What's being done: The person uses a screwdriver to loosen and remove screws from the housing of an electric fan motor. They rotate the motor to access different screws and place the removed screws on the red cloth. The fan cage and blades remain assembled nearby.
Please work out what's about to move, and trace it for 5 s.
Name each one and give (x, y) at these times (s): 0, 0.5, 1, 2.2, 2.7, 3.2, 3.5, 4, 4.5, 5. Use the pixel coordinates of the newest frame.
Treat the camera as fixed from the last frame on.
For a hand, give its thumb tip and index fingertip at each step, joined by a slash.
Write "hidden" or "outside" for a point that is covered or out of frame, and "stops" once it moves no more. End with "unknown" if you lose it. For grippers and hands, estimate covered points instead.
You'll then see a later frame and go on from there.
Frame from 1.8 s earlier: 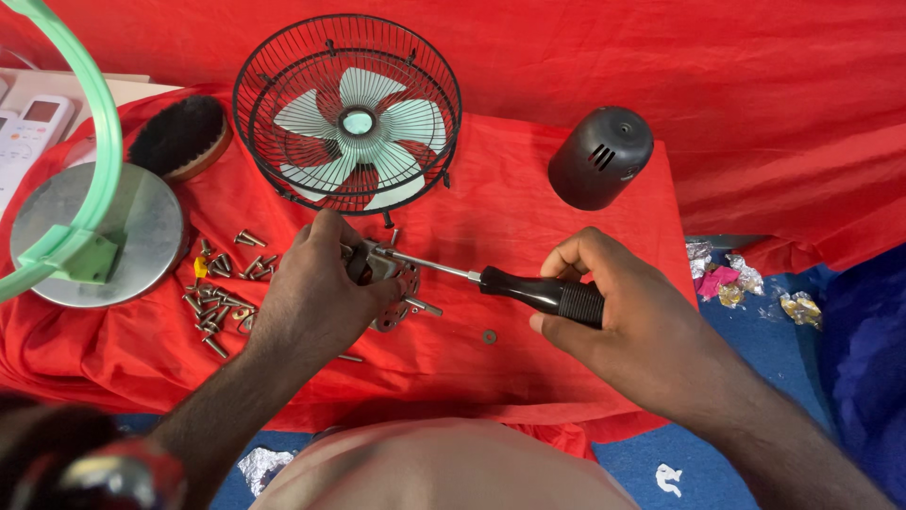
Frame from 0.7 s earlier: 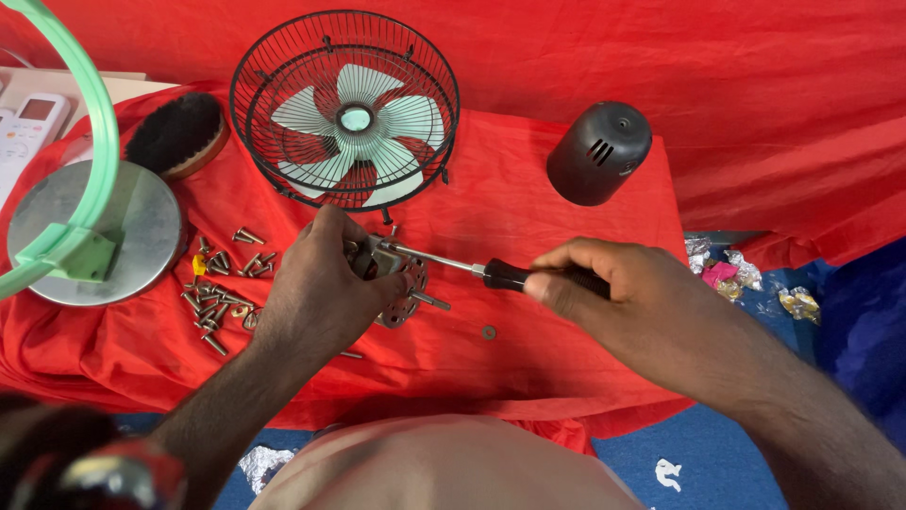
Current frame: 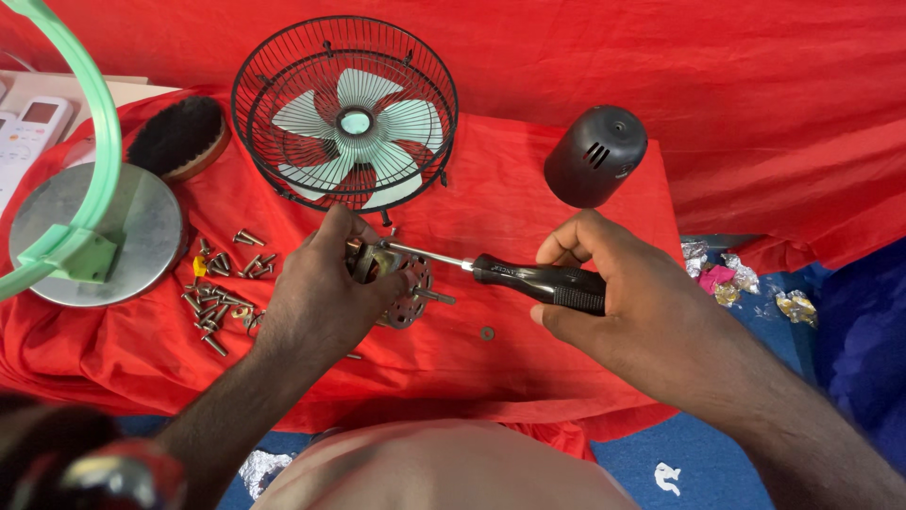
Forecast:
black-handled screwdriver: (491, 269) (493, 269) (499, 270) (501, 283) (500, 288) (509, 289) (513, 286) (507, 277) (497, 272) (494, 263)
metal fan motor with wires: (389, 279) (391, 276) (397, 270) (403, 270) (406, 272) (409, 276) (409, 275) (402, 271) (393, 267) (391, 264)
left hand: (409, 273)/(366, 252) (412, 271)/(368, 257) (416, 271)/(371, 220) (417, 279)/(378, 233) (424, 279)/(379, 231) (425, 286)/(384, 234) (424, 285)/(386, 236) (424, 275)/(377, 232) (415, 268)/(374, 226) (419, 262)/(372, 234)
right hand: (522, 300)/(536, 266) (513, 304)/(524, 264) (532, 300)/(556, 289) (516, 342)/(555, 270) (502, 321)/(544, 275) (520, 336)/(558, 277) (567, 309)/(579, 312) (550, 295)/(569, 280) (514, 308)/(555, 245) (511, 309)/(537, 244)

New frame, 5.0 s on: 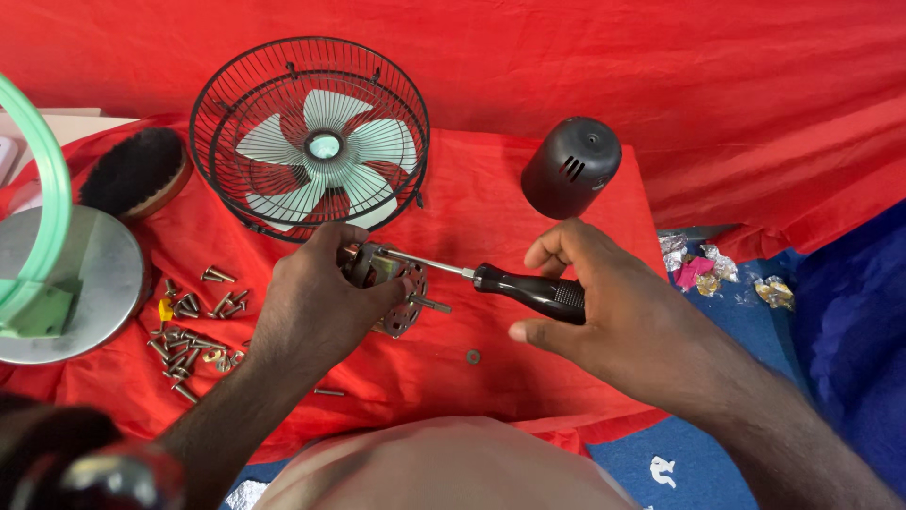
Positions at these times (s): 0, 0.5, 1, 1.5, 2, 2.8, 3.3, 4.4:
metal fan motor with wires: (385, 285) (383, 285) (379, 287) (368, 294) (370, 293) (372, 299) (375, 295) (378, 295)
left hand: (414, 282)/(363, 256) (405, 285)/(363, 251) (400, 288)/(360, 257) (392, 295)/(347, 260) (400, 289)/(353, 265) (401, 301)/(353, 265) (402, 296)/(356, 257) (415, 295)/(362, 265)
right hand: (510, 324)/(530, 257) (508, 308)/(526, 262) (516, 315)/(535, 283) (516, 296)/(522, 289) (524, 292)/(527, 288) (538, 288)/(539, 280) (515, 323)/(535, 273) (533, 295)/(542, 288)

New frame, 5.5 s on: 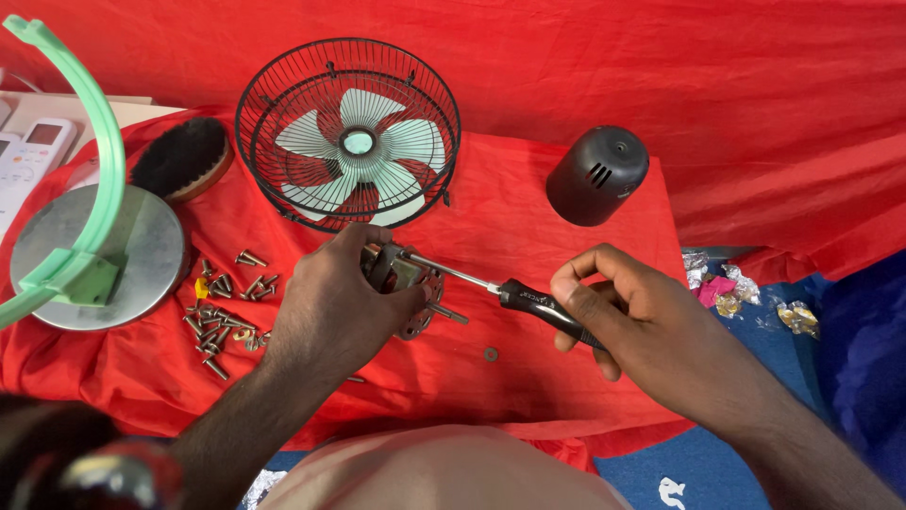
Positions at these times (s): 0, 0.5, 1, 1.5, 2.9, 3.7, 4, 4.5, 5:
black-handled screwdriver: (514, 295) (515, 291) (519, 295) (516, 301) (514, 311) stops
left hand: (436, 287)/(387, 256) (431, 290)/(386, 261) (436, 289)/(392, 260) (433, 287)/(397, 253) (429, 286)/(408, 245) (437, 287)/(409, 252) (436, 287)/(412, 252) (439, 287)/(407, 245) (433, 290)/(404, 248)
right hand: (560, 297)/(564, 286) (543, 309)/(551, 276) (540, 324)/(560, 294) (545, 329)/(544, 310) (546, 318)/(562, 333) (549, 337)/(561, 336) (533, 355)/(556, 327) (556, 351)/(586, 332) (557, 321)/(573, 318)

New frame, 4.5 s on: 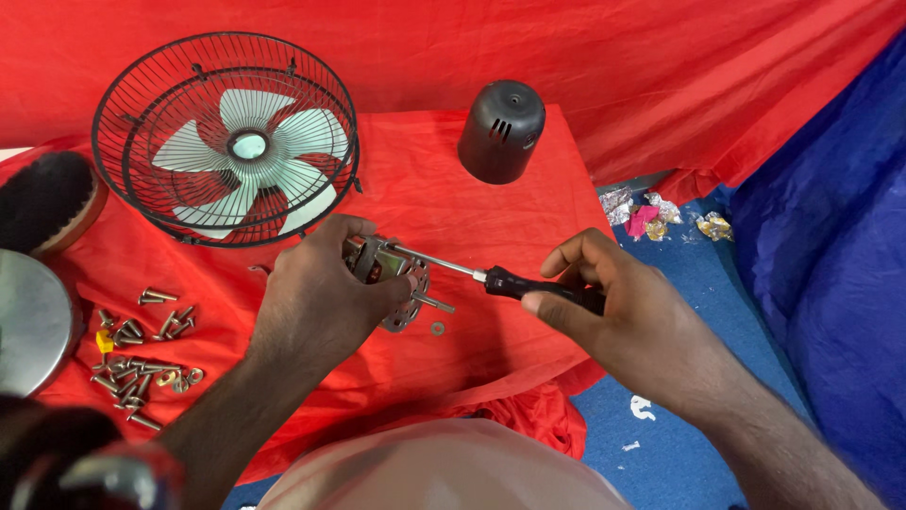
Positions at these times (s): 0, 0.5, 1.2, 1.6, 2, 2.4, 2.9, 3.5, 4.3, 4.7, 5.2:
black-handled screwdriver: (500, 282) (498, 282) (495, 281) (495, 282) (493, 284) (488, 295) (489, 305) stops
right hand: (539, 310)/(561, 286) (535, 282)/(547, 275) (527, 306)/(540, 267) (512, 305)/(520, 278) (508, 313)/(511, 273) (509, 303)/(507, 305) (508, 299)/(500, 312) (496, 321)/(490, 308) (500, 301)/(495, 310) (489, 318)/(499, 306) (485, 313)/(494, 318)

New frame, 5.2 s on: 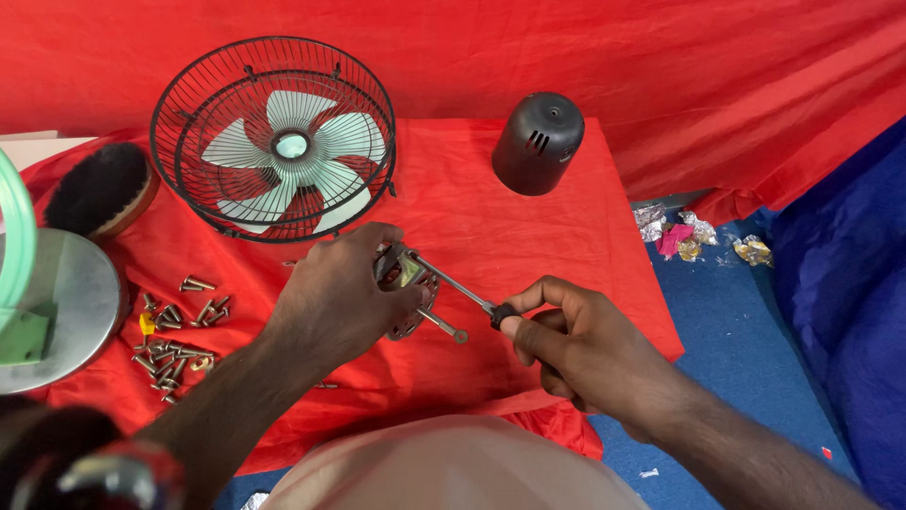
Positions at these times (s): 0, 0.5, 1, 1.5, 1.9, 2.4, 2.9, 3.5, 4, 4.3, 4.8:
black-handled screwdriver: (504, 316) (503, 322) (514, 319) (509, 323) (523, 315) (524, 247) (507, 250) (504, 281) (510, 265) (511, 274) (501, 275)
metal fan motor with wires: (405, 285) (405, 291) (414, 290) (410, 295) (408, 292) (433, 258) (438, 249) (449, 234) (423, 264) (419, 269) (416, 267)
left hand: (431, 295)/(393, 249) (427, 303)/(398, 248) (437, 302)/(400, 252) (436, 304)/(404, 276) (427, 298)/(389, 240) (460, 259)/(404, 198) (461, 266)/(405, 158) (481, 291)/(389, 196) (441, 299)/(393, 270) (438, 303)/(383, 275) (425, 312)/(367, 275)
right hand: (503, 324)/(512, 330) (502, 315)/(508, 331) (510, 329)/(520, 334) (503, 329)/(515, 340) (509, 336)/(529, 350) (487, 242)/(489, 258) (484, 211)/(459, 243) (510, 199)/(461, 248) (487, 257)/(490, 277) (506, 295)/(510, 293) (507, 300)/(523, 267)

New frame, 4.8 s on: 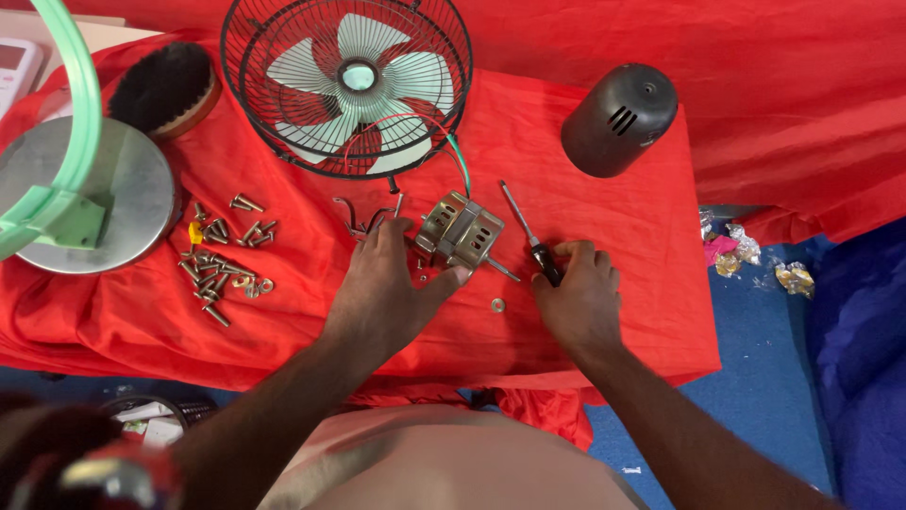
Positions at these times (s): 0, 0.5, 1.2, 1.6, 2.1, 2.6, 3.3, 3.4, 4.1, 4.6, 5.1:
left hand: (458, 281)/(405, 231) (377, 252)/(374, 246) (377, 236)/(367, 237) (396, 208)/(382, 222) (402, 214)/(417, 219) (413, 262)/(419, 232) (402, 253)/(399, 240) (394, 251)/(394, 243) (394, 262)/(383, 262) (376, 248)/(376, 249) (388, 276)/(379, 276)
right hand: (540, 283)/(565, 252) (482, 228)/(490, 217) (460, 248)/(465, 236) (472, 241)/(473, 230) (477, 212)/(471, 226) (480, 255)/(495, 265) (484, 256)/(491, 268) (491, 257)/(489, 262) (497, 276)/(492, 259) (498, 271)/(493, 254) (482, 273)/(493, 266)

